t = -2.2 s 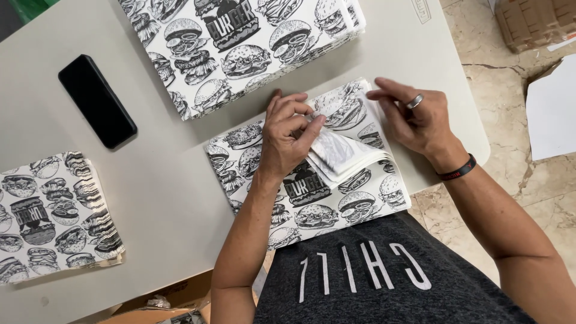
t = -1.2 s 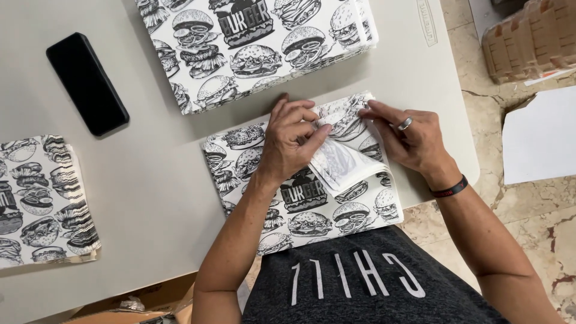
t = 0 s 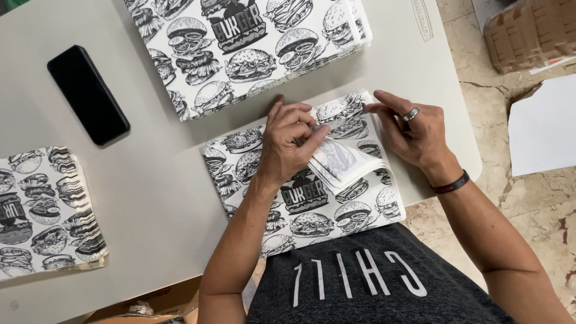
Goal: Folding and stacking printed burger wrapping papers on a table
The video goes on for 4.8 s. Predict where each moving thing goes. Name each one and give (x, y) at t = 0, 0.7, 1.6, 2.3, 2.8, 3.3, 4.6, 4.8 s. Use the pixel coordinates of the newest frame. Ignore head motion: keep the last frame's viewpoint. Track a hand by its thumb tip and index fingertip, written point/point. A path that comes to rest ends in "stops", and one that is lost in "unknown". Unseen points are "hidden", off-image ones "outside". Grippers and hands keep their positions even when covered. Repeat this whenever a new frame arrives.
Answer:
right hand: (378, 111)/(371, 93) (375, 116)/(364, 101) (382, 110)/(375, 93) (379, 112)/(370, 95) (371, 116)/(360, 101) (378, 111)/(369, 93) (378, 110)/(370, 97) (376, 112)/(365, 97)

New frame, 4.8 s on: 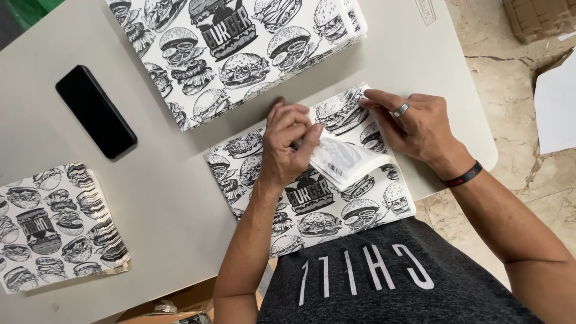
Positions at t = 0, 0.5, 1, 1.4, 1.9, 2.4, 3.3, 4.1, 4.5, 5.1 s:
left hand: (322, 128)/(313, 145) (316, 128)/(313, 140) (323, 125)/(314, 143) (318, 128)/(312, 139) (324, 127)/(312, 145) (319, 123)/(314, 142) (323, 126)/(311, 144) (316, 125)/(313, 131) (323, 127)/(311, 143) (321, 127)/(310, 143)

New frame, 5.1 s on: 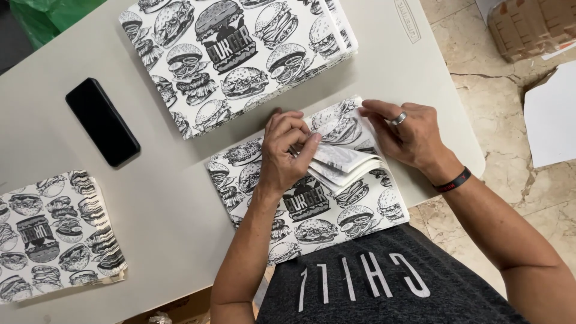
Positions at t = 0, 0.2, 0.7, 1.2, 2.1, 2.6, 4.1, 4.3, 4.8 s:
batch of burger-print wrapping papers: (306, 185) (306, 187) (306, 185) (306, 184) (306, 184) (307, 189) (314, 199) (316, 192) (323, 184)
left hand: (317, 135)/(307, 151) (316, 135)/(309, 148) (316, 135)/(305, 153) (316, 134)/(305, 152) (313, 132)/(306, 147) (315, 130)/(310, 148) (218, 230)/(193, 191) (236, 216)/(242, 191) (244, 239)/(233, 216)
right hand: (371, 116)/(361, 104) (370, 117)/(361, 104) (372, 115)/(362, 102) (370, 117)/(360, 105) (369, 116)/(359, 104) (364, 121)/(352, 108) (383, 146)/(382, 140) (386, 146)/(380, 139) (456, 170)/(463, 151)

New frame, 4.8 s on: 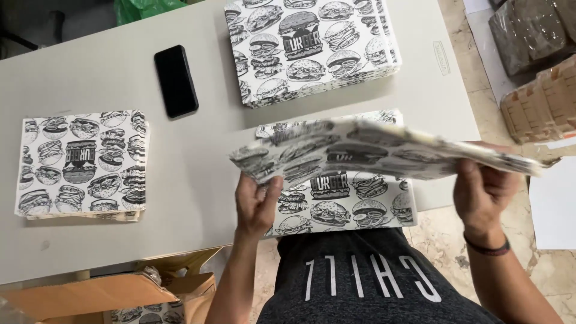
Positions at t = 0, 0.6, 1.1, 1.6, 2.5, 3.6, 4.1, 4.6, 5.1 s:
batch of burger-print wrapping papers: (356, 151) (349, 140) (347, 151) (357, 165) (356, 169) (358, 167) (374, 170) (358, 152) (353, 154)
left hand: (278, 181)/(272, 163) (283, 174)/(275, 163) (281, 166)/(272, 148) (298, 179)/(272, 156) (295, 163)/(283, 154) (290, 159)/(269, 140) (308, 169)/(307, 172) (283, 178)/(277, 161) (283, 171)/(269, 171)
right hand: (469, 164)/(477, 148) (447, 148)/(452, 149) (426, 158)/(431, 135) (427, 157)/(433, 158) (412, 151)/(422, 156) (430, 152)/(427, 150) (446, 152)/(447, 154) (450, 164)/(459, 160) (436, 148)/(446, 144)

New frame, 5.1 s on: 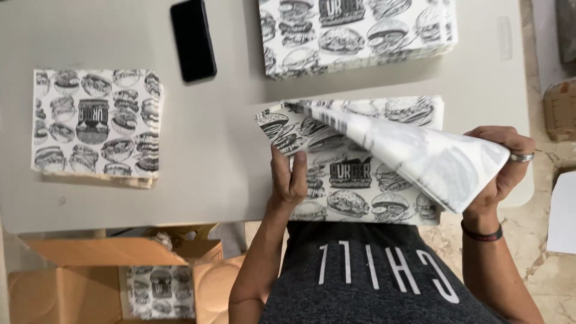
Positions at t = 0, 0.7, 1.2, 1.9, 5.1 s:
batch of burger-print wrapping papers: (383, 144) outside (346, 1) (349, 0) (335, 24)
single burger-print wrapping sheet: (95, 122) (95, 122) (95, 122) (95, 122) (83, 117)
left hand: (302, 153)/(288, 154) outside (279, 1)/outside (294, 61)/(264, 5) (148, 120)/(110, 109)
right hand: (480, 148)/(491, 144) outside unknown

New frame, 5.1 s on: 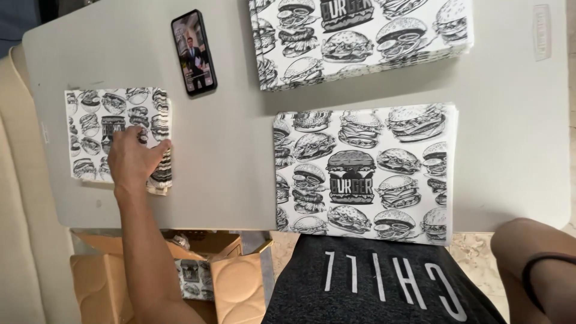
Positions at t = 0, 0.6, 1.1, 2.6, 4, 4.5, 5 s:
single burger-print wrapping sheet: (115, 135) (117, 132) (114, 137) (314, 178) (426, 266) (435, 182) (438, 154)
left hand: (169, 138)/(136, 129) (157, 140)/(139, 134) (129, 145)/(117, 137) (226, 184)/(230, 170) (335, 153)/(314, 89) (198, 169)/(159, 124) (306, 179)/(303, 144)

